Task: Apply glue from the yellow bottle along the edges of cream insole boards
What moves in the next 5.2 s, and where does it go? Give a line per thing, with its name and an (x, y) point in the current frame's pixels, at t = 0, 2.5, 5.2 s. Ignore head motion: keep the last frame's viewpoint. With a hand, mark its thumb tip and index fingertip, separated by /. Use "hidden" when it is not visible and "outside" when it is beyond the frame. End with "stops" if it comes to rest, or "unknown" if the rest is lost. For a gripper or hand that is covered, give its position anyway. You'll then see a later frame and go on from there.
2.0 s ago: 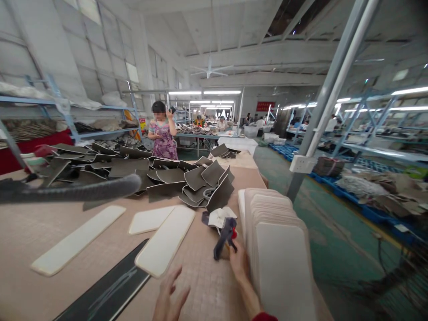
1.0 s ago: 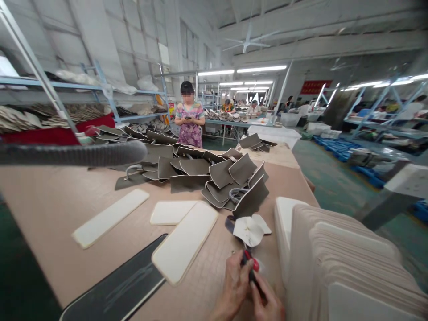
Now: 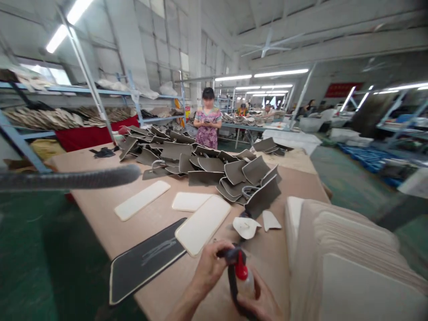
yellow glue bottle with red nozzle: (245, 282) (315, 315) (190, 289)
dark fabric strip: (231, 263) (226, 261) (239, 255)
left hand: (236, 264)/(239, 261) (183, 232)/(179, 223) (197, 319)/(184, 264)
right hand: (240, 297)/(237, 266) (371, 292)/(310, 267) (206, 287)/(181, 289)

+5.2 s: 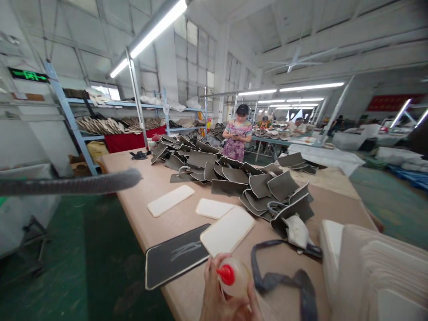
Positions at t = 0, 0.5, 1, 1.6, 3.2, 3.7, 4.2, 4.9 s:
yellow glue bottle with red nozzle: (235, 277) (267, 236) (285, 212) (296, 210) hidden outside outside (64, 269)
wide cream insole board: (227, 231) (228, 227) (230, 221) (219, 187) outside outside outside outside
left hand: (245, 304)/(228, 256) (216, 221)/(214, 215) (226, 213)/(224, 209) (214, 192)/(211, 189) outside/(100, 318) outside outside outside

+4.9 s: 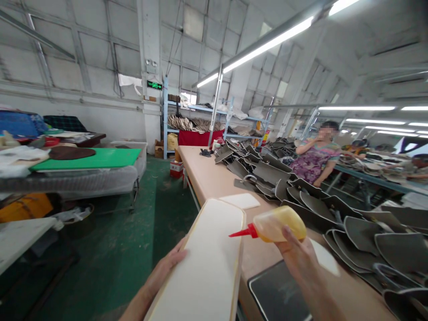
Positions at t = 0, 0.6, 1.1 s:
yellow glue bottle with red nozzle: (277, 226) (290, 228) (293, 231)
wide cream insole board: (204, 263) (218, 258) (223, 256)
left hand: (189, 250)/(186, 236) (205, 247)/(199, 233) (211, 243)/(204, 230)
right hand: (284, 223)/(281, 213) (297, 228)/(293, 217) (298, 232)/(296, 222)

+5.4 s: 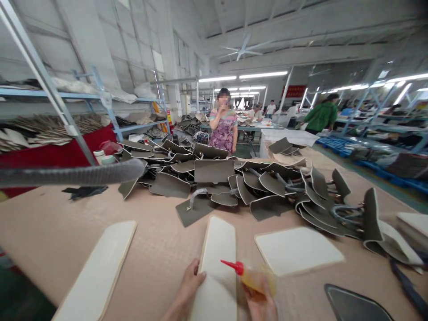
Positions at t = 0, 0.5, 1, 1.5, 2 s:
yellow glue bottle with red nozzle: (257, 277) (246, 251) (211, 264) (178, 285) (179, 318)
narrow cream insole board: (217, 267) (170, 279) outside outside outside
left hand: (206, 274)/(209, 262) (149, 287)/(166, 260) outside/(115, 283) outside/(98, 288) outside/(106, 272)
right hand: (266, 277)/(258, 269) (246, 260)/(259, 238) (203, 281)/(236, 243) (157, 315)/(207, 253) outside/(202, 274)

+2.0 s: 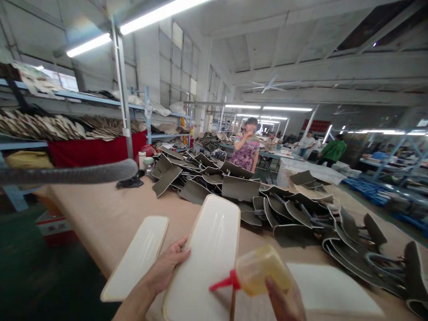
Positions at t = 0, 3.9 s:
narrow cream insole board: (206, 259) (182, 259)
wide cream insole board: (331, 290) (254, 264)
left hand: (195, 251)/(198, 234) (236, 264)/(235, 245)

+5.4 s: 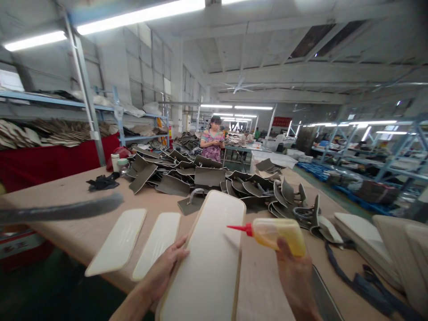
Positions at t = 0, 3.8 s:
yellow glue bottle with red nozzle: (276, 235) (263, 264)
wide cream insole board: (207, 259) (225, 238)
left hand: (190, 253)/(190, 234) (270, 266)/(259, 247)
right hand: (277, 246)/(278, 239) (275, 297)/(284, 294)

